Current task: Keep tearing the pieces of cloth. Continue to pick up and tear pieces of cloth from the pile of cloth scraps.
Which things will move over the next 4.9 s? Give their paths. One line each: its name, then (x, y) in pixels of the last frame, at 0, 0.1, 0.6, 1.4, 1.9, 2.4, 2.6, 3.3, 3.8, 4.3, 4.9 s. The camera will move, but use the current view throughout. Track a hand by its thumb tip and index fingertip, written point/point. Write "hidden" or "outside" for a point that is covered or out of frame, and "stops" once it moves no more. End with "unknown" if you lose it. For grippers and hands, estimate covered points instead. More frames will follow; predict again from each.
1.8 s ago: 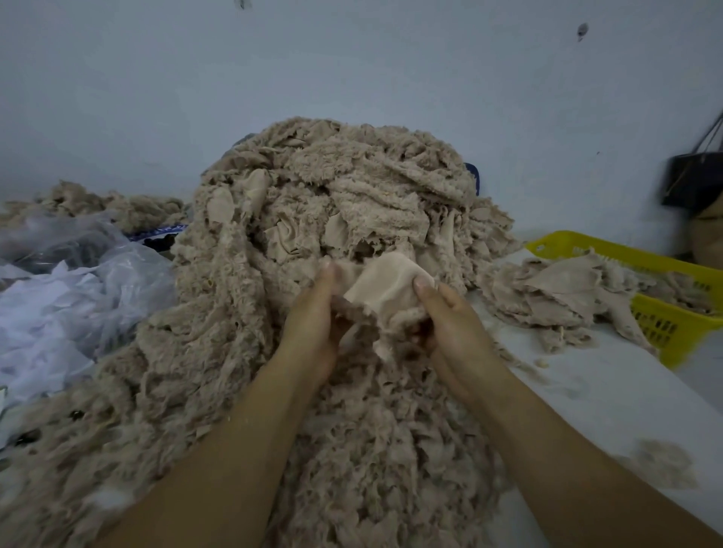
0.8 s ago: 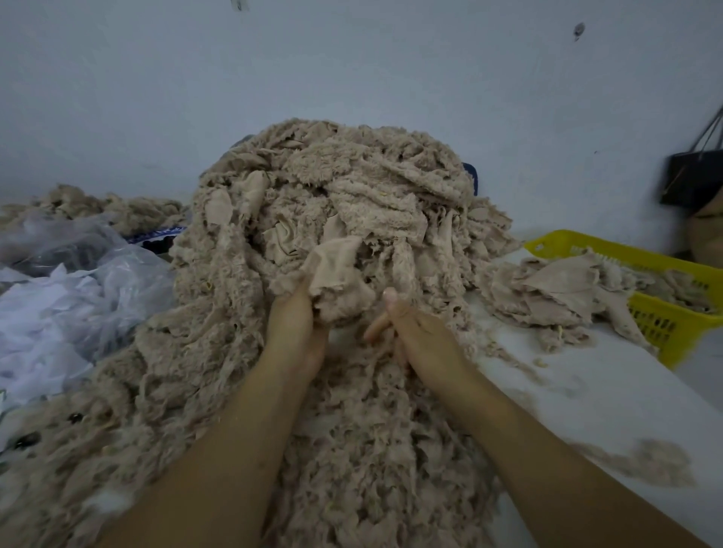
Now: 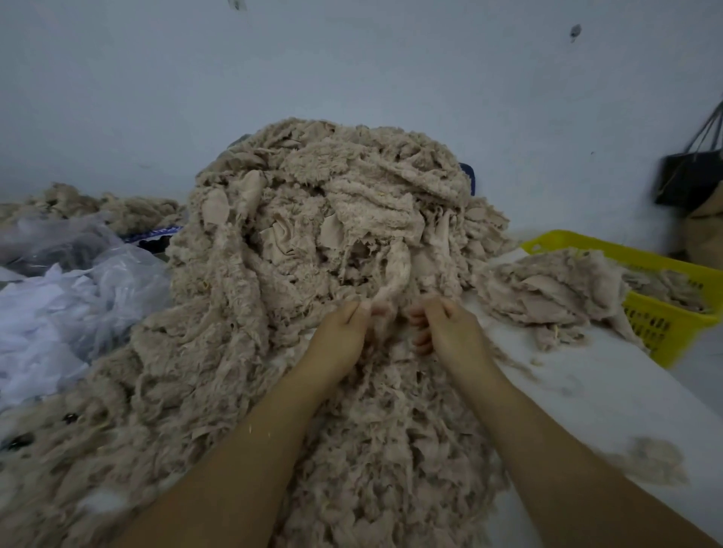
long beige cloth strip: (391, 288) (392, 287) (379, 302) (363, 293) (378, 269) (402, 301) (402, 296) (393, 291) (379, 290) (400, 308) (399, 325)
left hand: (366, 297)/(392, 307) (372, 287)/(403, 301) (367, 282)/(386, 304) (292, 274)/(303, 277) (380, 287)/(383, 306) (273, 292)/(285, 284) (312, 267)/(342, 284) (377, 280)/(393, 279) (300, 262)/(311, 257) (368, 276)/(381, 287) (393, 276)/(409, 302)
right hand: (426, 294)/(411, 311) (417, 284)/(402, 306) (368, 316)/(365, 335) (407, 303)/(420, 320) (386, 288)/(397, 275) (486, 280)/(466, 279) (444, 274)/(422, 303) (420, 270)/(394, 277) (430, 294)/(432, 309) (419, 275)/(397, 283) (415, 283)/(399, 298)

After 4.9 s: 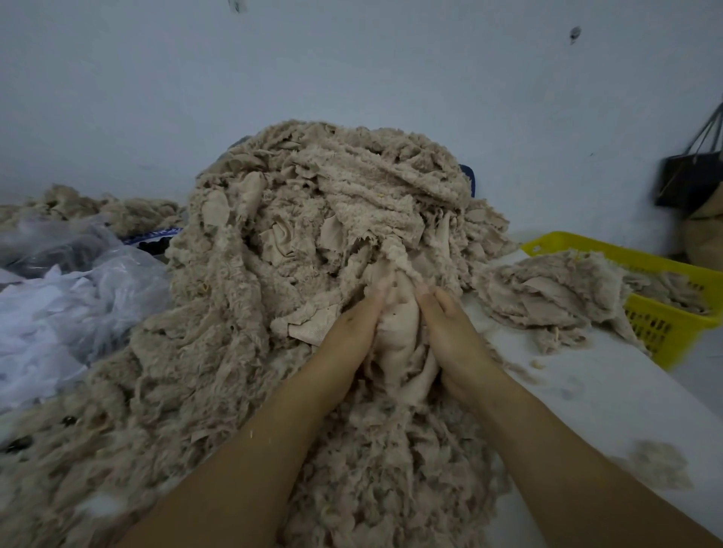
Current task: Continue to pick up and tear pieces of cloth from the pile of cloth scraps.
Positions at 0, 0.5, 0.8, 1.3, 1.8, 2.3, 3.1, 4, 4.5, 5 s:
long beige cloth strip: (399, 328) (385, 334) (388, 345) (370, 350) (422, 320) (426, 322) (375, 343) (612, 294) hidden hidden
frayed beige cloth scrap: hidden hidden hidden hidden hidden hidden hidden (401, 300) (415, 303) (374, 315)
left hand: (393, 279)/(409, 304) (357, 278)/(371, 274) (379, 279)/(395, 293) (323, 294)/(347, 298) (278, 309)/(271, 293) (379, 274)/(414, 303) (359, 273)/(379, 287) (396, 324)/(389, 368) (394, 296)/(385, 319) (278, 282)/(289, 280)
right hand: (415, 285)/(399, 301) (406, 288)/(395, 308) (373, 303)/(365, 312) (361, 316)/(354, 316) (423, 281)/(410, 294) (434, 271)/(427, 268) (391, 315)/(396, 320) (434, 287)/(425, 293) (446, 268)/(432, 273) (480, 265)/(452, 291)

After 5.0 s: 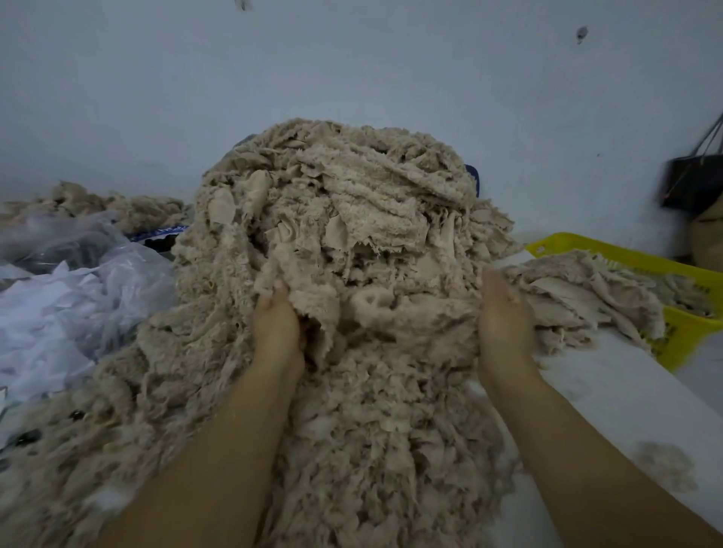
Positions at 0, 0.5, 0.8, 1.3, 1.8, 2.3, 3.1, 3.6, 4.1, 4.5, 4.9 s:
frayed beige cloth scrap: (378, 314) (404, 277) (422, 283) (408, 302) (386, 314) (381, 307) (360, 282) (386, 304) (361, 295) (376, 304) (349, 280)
left hand: (283, 280)/(294, 278) (393, 278)/(408, 292) (412, 289)/(435, 283) (413, 302)/(409, 292) (341, 262)/(377, 278) (359, 278)/(376, 286) (349, 262)/(372, 257) (400, 288)/(392, 301) (374, 272)/(376, 269) (347, 264)/(361, 274) (310, 266)/(339, 262)
right hand: (485, 265)/(457, 290) (368, 320)/(362, 314) (404, 291)/(382, 306) (409, 297)/(390, 298) (462, 268)/(431, 291) (417, 282)/(418, 313) (379, 317)/(386, 336) (418, 281)/(412, 276) (358, 316)/(373, 338) (407, 276)/(387, 306) (385, 294)/(371, 310)

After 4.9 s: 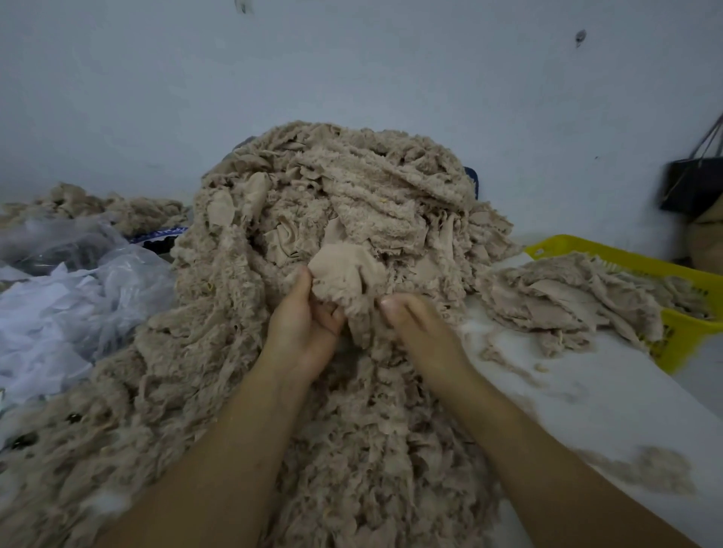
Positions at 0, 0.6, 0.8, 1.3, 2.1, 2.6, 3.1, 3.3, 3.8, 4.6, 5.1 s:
frayed beige cloth scrap: (348, 282) (357, 296) (354, 304) (330, 333) (351, 300) (386, 292) (378, 294) (400, 308) (590, 285) hidden hidden
ragged beige cloth piece: hidden hidden hidden hidden hidden hidden hidden hidden (380, 345) (388, 321) (399, 317)
left hand: (309, 269)/(338, 265) (344, 261)/(369, 268) (336, 263)/(360, 271) (272, 269)/(279, 260) (322, 257)/(335, 257) (294, 269)/(312, 266) (391, 276)/(406, 270) (431, 315)/(416, 277) (364, 317)/(364, 332) (375, 296)/(376, 315) (404, 297)/(399, 314)
right hand: (384, 297)/(370, 313) (370, 309)/(370, 337) (373, 311)/(380, 341) (365, 351)/(399, 369) (380, 313)/(393, 342) (490, 278)/(481, 278) (375, 306)/(368, 298) (380, 315)/(367, 314) (390, 316)/(388, 323) (425, 282)/(418, 281) (437, 292)/(424, 279)

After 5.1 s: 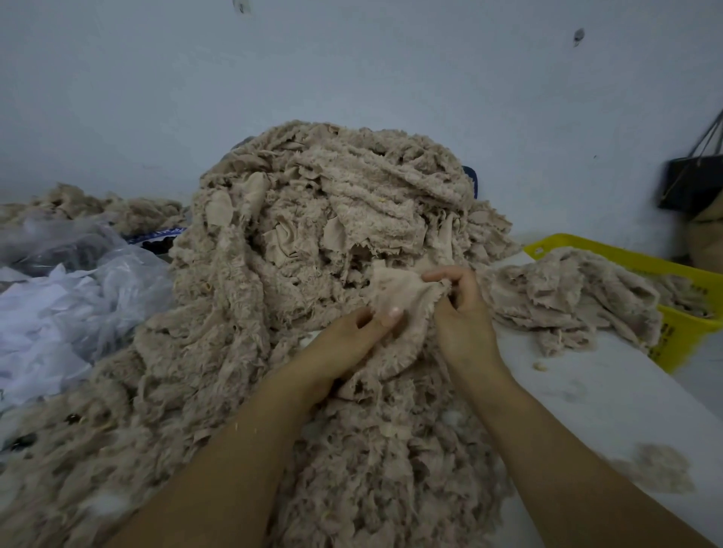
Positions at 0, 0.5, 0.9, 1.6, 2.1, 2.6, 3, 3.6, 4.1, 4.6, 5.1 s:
ragged beige cloth piece: (398, 316) (366, 299) (399, 308) (408, 293) (410, 284) (385, 289) (418, 323) (396, 319) (396, 307) (406, 312) (399, 309)
left hand: (402, 297)/(398, 314) (336, 267)/(361, 269) (376, 283)/(377, 321) (396, 294)/(398, 311) (355, 297)/(352, 305) (367, 284)/(373, 294) (426, 354)/(414, 347) (384, 291)/(397, 295) (382, 299)/(389, 291) (380, 280)/(397, 283) (387, 286)/(395, 285)
right hand: (436, 291)/(422, 278) (435, 291)/(434, 290) (421, 276)/(409, 287) (441, 268)/(418, 277) (489, 281)/(475, 274) (425, 278)/(392, 316) (425, 296)/(406, 299) (373, 350)/(391, 371) (396, 285)/(396, 294) (437, 274)/(407, 287) (443, 282)/(431, 290)

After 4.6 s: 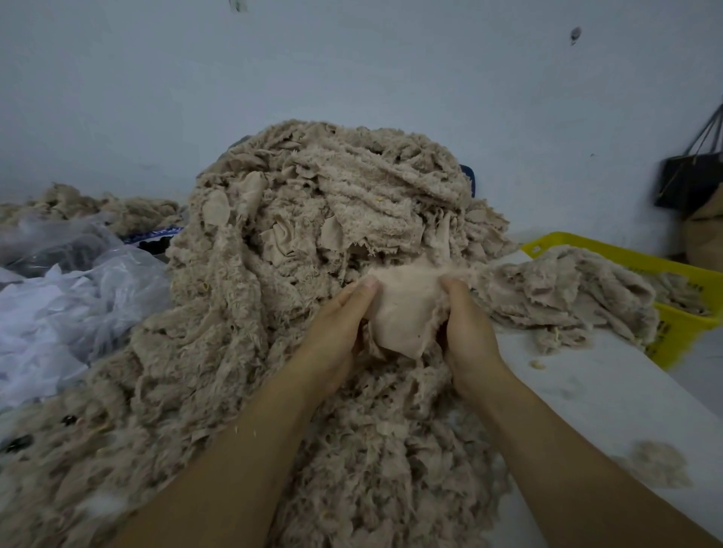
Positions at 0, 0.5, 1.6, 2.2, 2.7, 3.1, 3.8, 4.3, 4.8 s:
ragged beige cloth piece: (404, 311) (397, 308) (397, 305) (397, 304) (533, 275) stops
beige cloth scrap: hidden hidden hidden hidden (392, 327) (362, 315) (394, 329) (363, 330) (335, 321)
left hand: (378, 279)/(395, 282) (386, 285)/(393, 284) (404, 293)/(404, 309) (375, 273)/(403, 294) (380, 337)/(370, 334) (336, 278)/(357, 284) (373, 272)/(398, 294) (347, 272)/(371, 291) (322, 261)/(359, 266)
right hand: (435, 273)/(405, 286) (441, 281)/(429, 289) (411, 287)/(379, 296) (389, 302)/(378, 313) (411, 309)/(403, 291) (405, 309)/(405, 323) (409, 282)/(395, 292) (411, 309)/(412, 327) (340, 330)/(346, 313)

